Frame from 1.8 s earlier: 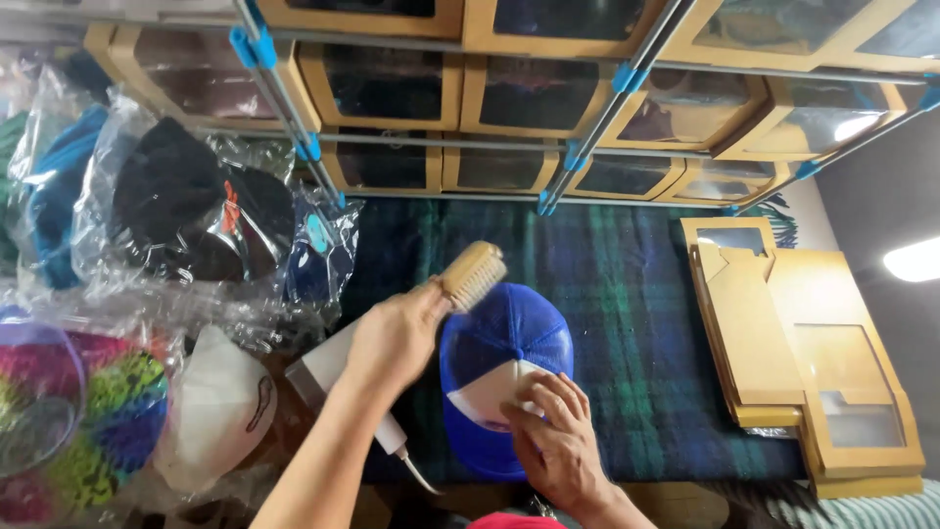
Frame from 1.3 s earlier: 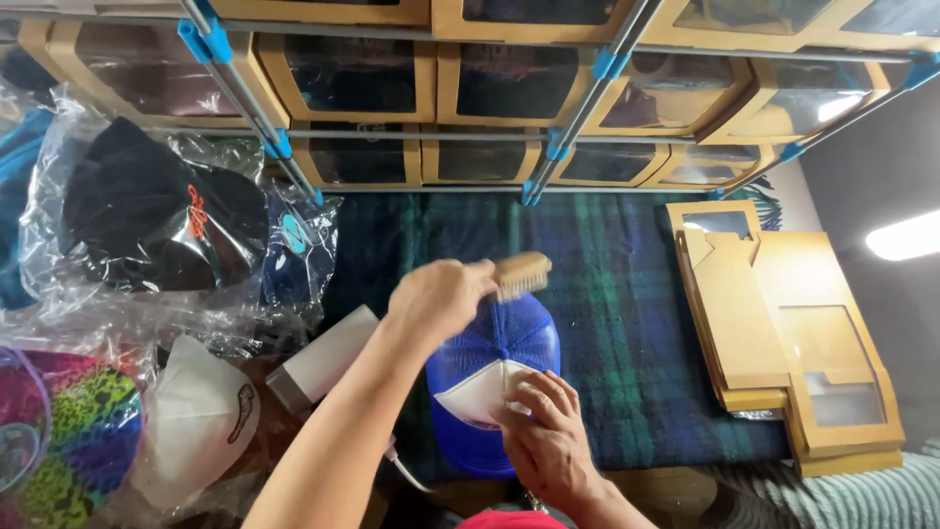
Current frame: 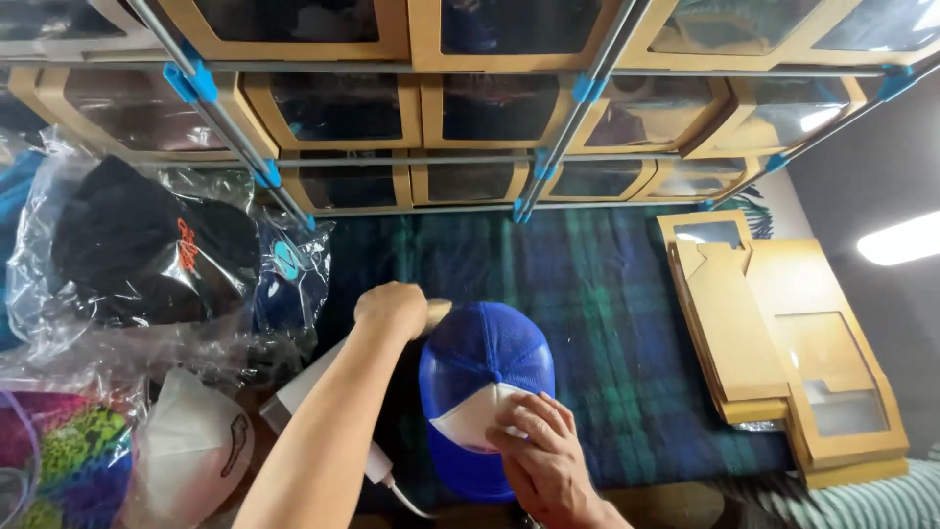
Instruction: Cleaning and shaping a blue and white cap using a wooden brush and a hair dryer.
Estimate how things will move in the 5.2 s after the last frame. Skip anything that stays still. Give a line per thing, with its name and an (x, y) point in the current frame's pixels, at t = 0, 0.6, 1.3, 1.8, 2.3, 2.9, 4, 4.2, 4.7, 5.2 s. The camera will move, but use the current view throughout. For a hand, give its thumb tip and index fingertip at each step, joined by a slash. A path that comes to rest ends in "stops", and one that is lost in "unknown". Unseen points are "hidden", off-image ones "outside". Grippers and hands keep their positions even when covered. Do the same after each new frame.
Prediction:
wooden brush: (430, 313) (490, 368) (429, 430) (452, 478) (534, 391) (591, 423) (526, 500) (615, 456) (604, 481) (488, 509)
left hand: (404, 327)/(411, 316) (481, 362)/(478, 328) (436, 435)/(420, 403) (481, 462)/(471, 460) (443, 448)/(413, 426) (447, 443)/(450, 446) (442, 453)/(451, 453) (443, 453)/(449, 459) (440, 454)/(451, 457) (413, 455)/(459, 459)
right hand: (506, 446)/(488, 436) (520, 439)/(506, 430) (528, 435)/(514, 422) (478, 503)/(480, 446) (553, 378)/(553, 384) (614, 427)/(624, 426) (542, 487)/(546, 481) (632, 456)/(639, 456) (622, 481)/(636, 479) (516, 494)/(527, 490)

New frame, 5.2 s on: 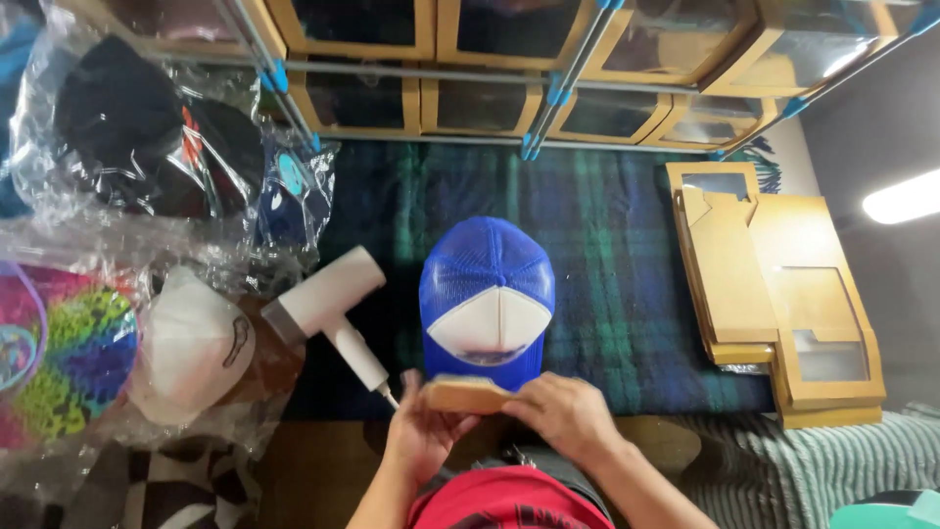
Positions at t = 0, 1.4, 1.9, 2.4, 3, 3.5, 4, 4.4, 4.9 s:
wooden brush: (482, 397) (532, 334) (606, 310) stops
white hair dryer: (327, 306) (327, 306) (327, 306) (327, 306) (330, 304) (349, 238) (534, 203) (511, 204) (494, 207)
left hand: (409, 373)/(453, 379) (444, 381)/(449, 382) (436, 377)/(425, 368) (446, 228)/(447, 227) (347, 329)/(345, 345) (354, 291)/(345, 323) (496, 219)/(482, 207) (472, 225)/(459, 211) (458, 236)/(444, 213)
right hand: (507, 406)/(518, 403) (548, 360)/(551, 374) (602, 342)/(608, 324) (522, 224)/(504, 221) (522, 224)/(516, 229) (509, 319)/(509, 289) (494, 330)/(500, 290) stops

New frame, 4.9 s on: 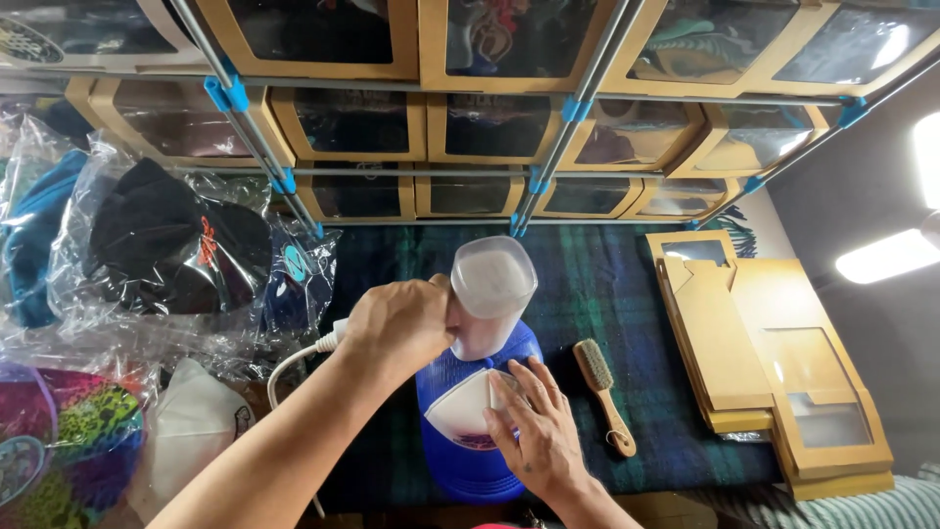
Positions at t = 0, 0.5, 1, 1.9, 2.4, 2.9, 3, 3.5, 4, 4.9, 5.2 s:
white hair dryer: (488, 298) (477, 253) (493, 258) (403, 324) (467, 282) (392, 321) (364, 350) (364, 387) (364, 377) (455, 319) (415, 331)
left hand: (455, 327)/(441, 306) (449, 272)/(440, 269) (471, 286)/(457, 271) (394, 374)/(377, 357) (431, 308)/(419, 309) (384, 370)/(369, 358) (369, 393)/(351, 403) (376, 415)/(372, 432) (369, 406)/(361, 415) (434, 365)/(412, 358) (404, 385)/(391, 368)
right hand: (490, 415)/(493, 373) (489, 414)/(493, 374) (490, 415)/(494, 377) (491, 380)/(502, 341) (474, 380)/(515, 318) (490, 372)/(515, 322) (491, 371)/(516, 322) (496, 365)/(521, 318) (496, 365)/(519, 319) (511, 365)/(520, 327) (511, 361)/(518, 324)

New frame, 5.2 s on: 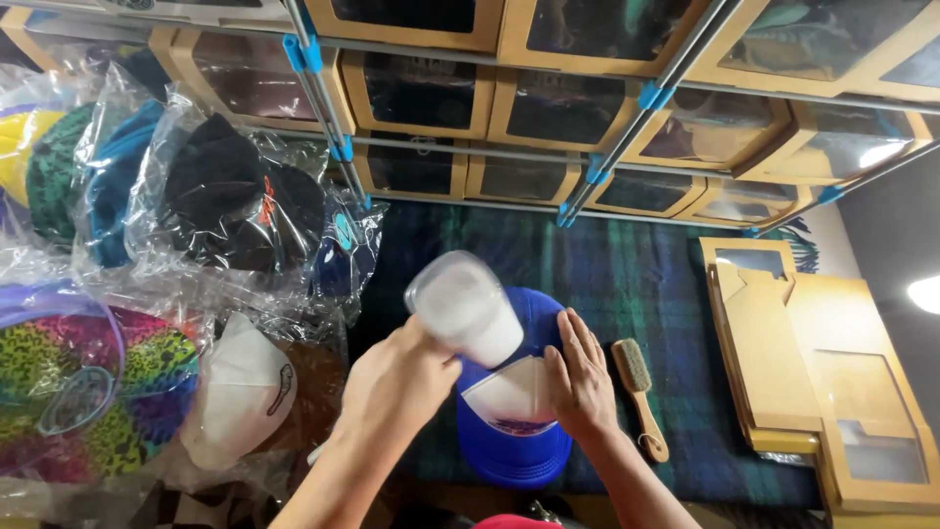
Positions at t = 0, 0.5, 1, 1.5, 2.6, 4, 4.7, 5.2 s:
white hair dryer: (461, 310) (397, 360) (420, 341) (540, 273) (409, 312) (576, 276) (577, 290) (598, 263)
left hand: (448, 362)/(435, 344) (404, 388)/(398, 399) (413, 389)/(403, 396) (511, 301)/(489, 297) (400, 348)/(397, 362) (529, 373)/(488, 325) (531, 375)/(487, 325) (531, 349)/(493, 304)
right hand: (552, 351)/(562, 315) (553, 346)/(564, 310) (548, 353)/(564, 315) (549, 352)/(562, 313) (550, 354)/(563, 315) (599, 318)/(585, 293) (600, 338)/(598, 311) (620, 259)/(637, 304)

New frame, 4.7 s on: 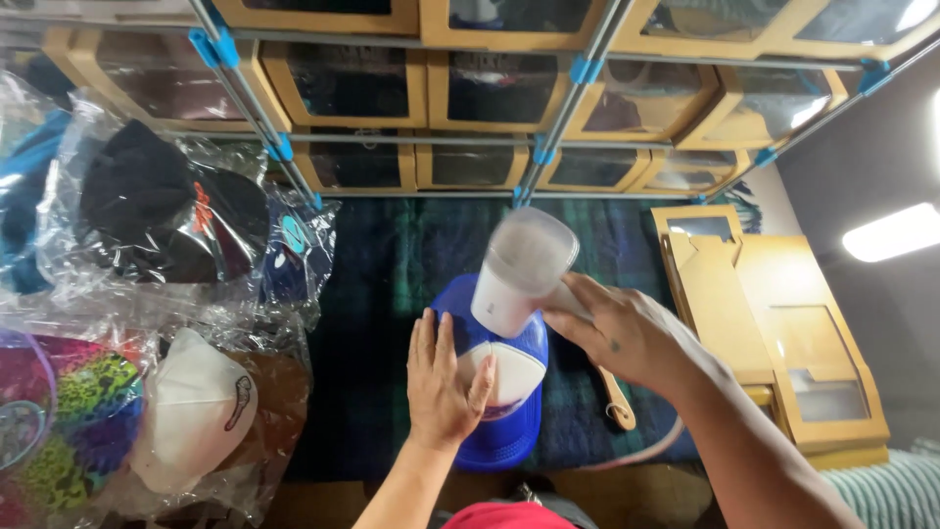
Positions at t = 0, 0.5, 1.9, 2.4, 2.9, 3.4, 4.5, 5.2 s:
white hair dryer: (524, 273) (551, 245) (556, 285) (602, 356) (591, 341) (589, 346) (586, 289) (538, 232)
left hand: (492, 362)/(444, 317) (491, 336)/(450, 295) (466, 294)/(452, 274) (467, 293)/(453, 276) (466, 292)/(452, 275) (467, 291)/(450, 274) (468, 292)/(451, 275) (456, 294)/(449, 277)
right hand: (549, 319)/(547, 292) (571, 239)/(591, 282) (577, 329)/(568, 319) (616, 382)/(602, 409) (607, 361)/(588, 391) (605, 365)/(591, 395) (597, 335)/(606, 338) (561, 233)/(563, 253)

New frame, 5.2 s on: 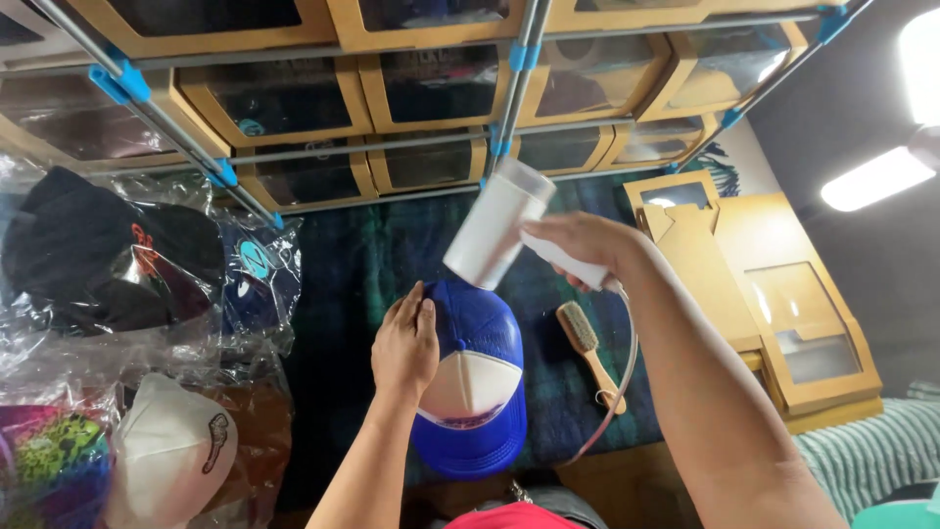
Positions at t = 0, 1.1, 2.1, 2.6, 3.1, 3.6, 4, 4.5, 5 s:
white hair dryer: (502, 226) (595, 368) (498, 281) (549, 309) (459, 275) (554, 277) (586, 330) (589, 307) (588, 329)
left hand: (426, 301)/(420, 283) (423, 298)/(417, 283) (464, 359)/(426, 319) (475, 373)/(436, 334) (477, 379)/(436, 340) (473, 374)/(435, 336) (474, 377)/(436, 341) (472, 376)/(439, 338) (537, 418)/(498, 371)
right hand: (525, 226)/(533, 244) (610, 389)/(606, 424) (520, 331)/(513, 306) (576, 359)/(572, 330) (488, 321)/(501, 283) (580, 286)/(586, 316) (609, 371)/(594, 362) (612, 334)/(587, 366) (569, 409)/(569, 404)

